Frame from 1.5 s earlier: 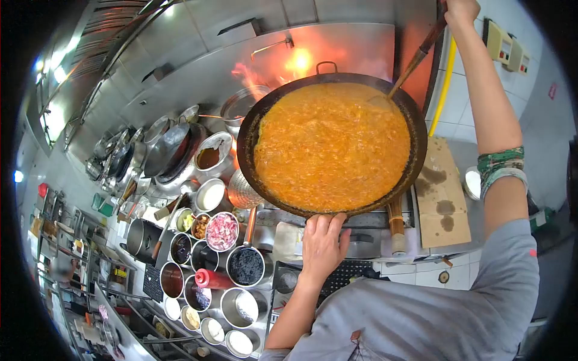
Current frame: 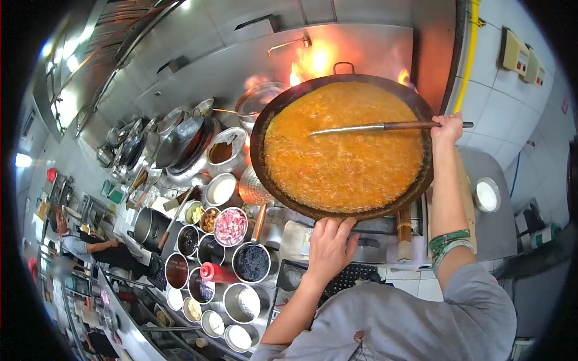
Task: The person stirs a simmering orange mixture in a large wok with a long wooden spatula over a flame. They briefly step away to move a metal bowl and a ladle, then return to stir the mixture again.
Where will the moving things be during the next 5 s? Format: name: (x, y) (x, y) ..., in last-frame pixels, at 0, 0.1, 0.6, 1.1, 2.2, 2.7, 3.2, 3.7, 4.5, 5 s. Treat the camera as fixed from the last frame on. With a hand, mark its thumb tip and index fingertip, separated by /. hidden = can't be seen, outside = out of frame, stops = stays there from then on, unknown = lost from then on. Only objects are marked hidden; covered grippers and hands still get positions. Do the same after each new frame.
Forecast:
long wooden-handled metal spatula: (384, 126) (383, 130) (374, 159) (389, 178) (387, 183) (430, 163) (413, 156) (372, 151) (367, 145) (385, 176)
left hand: (355, 236)/(353, 220) (355, 235)/(353, 220) (354, 237)/(352, 220) (353, 236)/(351, 219) (355, 233)/(353, 217) (355, 235)/(354, 219) (354, 235)/(353, 220) (356, 235)/(354, 220) (347, 248)/(343, 236) (348, 245)/(348, 232)
right hand: (458, 112)/(454, 118) (461, 115)/(455, 119) (478, 148)/(475, 152) (490, 173)/(492, 179) (493, 176)/(492, 184) (534, 161)/(527, 168) (503, 142)/(485, 159) (393, 155)/(392, 170) (476, 44)/(479, 56) (432, 57)/(442, 81)

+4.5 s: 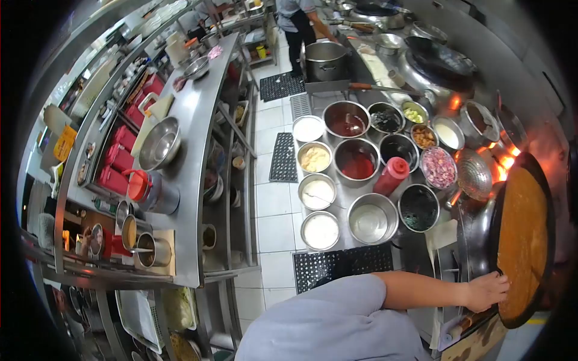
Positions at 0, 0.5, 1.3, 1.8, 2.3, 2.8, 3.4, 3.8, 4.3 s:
long wooden-handled metal spatula: (536, 274) (529, 303) hidden hidden hidden hidden hidden (541, 295) (545, 279)

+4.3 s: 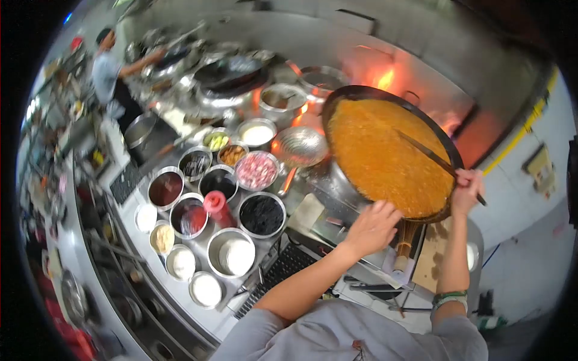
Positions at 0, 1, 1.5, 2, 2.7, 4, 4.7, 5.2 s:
long wooden-handled metal spatula: (437, 160) (466, 184) (419, 165) (432, 156) (508, 187) (446, 179) (478, 173) (509, 181)
left hand: (393, 230)/(401, 213) (384, 221)/(386, 215) (383, 222)/(388, 213) (396, 227)/(403, 212) stops
right hand: (478, 173)/(466, 178) (548, 162)/(544, 179) (479, 170)/(465, 182) (461, 164)/(447, 176) (542, 171)/(534, 185) (460, 190)/(448, 197) (505, 166)/(493, 177) (546, 157)/(540, 173)

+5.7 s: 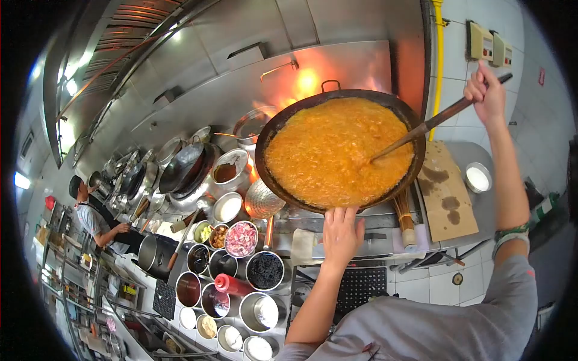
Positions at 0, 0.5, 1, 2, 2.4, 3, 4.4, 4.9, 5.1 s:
long wooden-handled metal spatula: (432, 124) (388, 143) (366, 135) (413, 115) (390, 128) (323, 151) (442, 114) (434, 138) (413, 148)
left hand: (361, 220)/(356, 206) (361, 220)/(357, 206) (357, 225)/(351, 212) (344, 227)/(342, 217) (342, 225)/(339, 215) (341, 225)/(338, 210) (357, 225)/(351, 213) (361, 220)/(355, 208) (361, 220)/(356, 207)
right hand: (482, 62)/(484, 81) (421, 129)/(413, 147) (403, 114)/(398, 129) outside/(446, 18) (431, 46)/(435, 68) (336, 124)/(336, 143) (484, 28)/(493, 49) (488, 94)/(485, 112) (465, 123)/(459, 140)

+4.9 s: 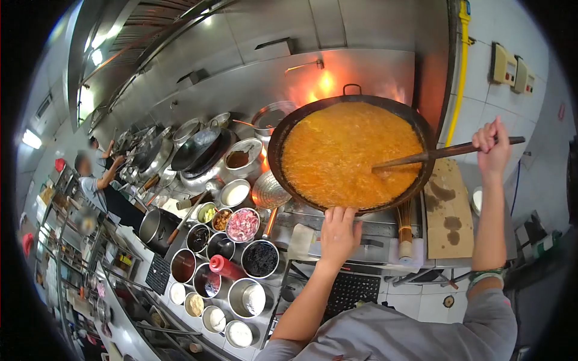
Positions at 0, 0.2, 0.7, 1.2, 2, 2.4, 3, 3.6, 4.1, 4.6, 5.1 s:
long wooden-handled metal spatula: (441, 153) (419, 160) (376, 153) (412, 132) (458, 130) (436, 147) (372, 157) (415, 133) (451, 125) (441, 140) (392, 159)
right hand: (500, 117)/(495, 134) (474, 143)/(465, 159) (377, 151)/(376, 161) (436, 104)/(434, 124) (506, 53)/(512, 74) (489, 118)/(484, 135) (371, 161)/(371, 170) (442, 106)/(441, 126) (490, 56)/(497, 79) (495, 94)/(493, 112) (419, 158)/(410, 172)

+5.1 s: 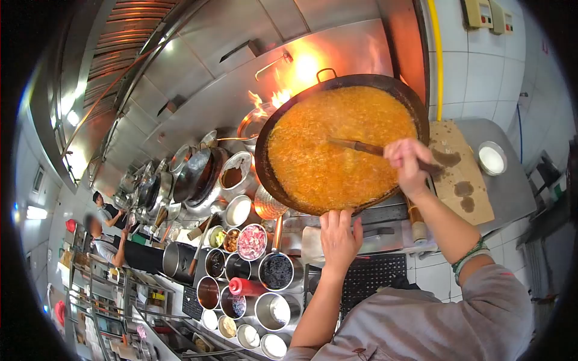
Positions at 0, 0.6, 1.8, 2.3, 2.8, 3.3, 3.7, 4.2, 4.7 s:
long wooden-handled metal spatula: (375, 150) (382, 116) hidden (340, 161) (315, 149) (347, 138) (366, 128) (382, 131) (349, 158)
right hand: (406, 142)/(399, 160) (399, 97)/(398, 116) unknown

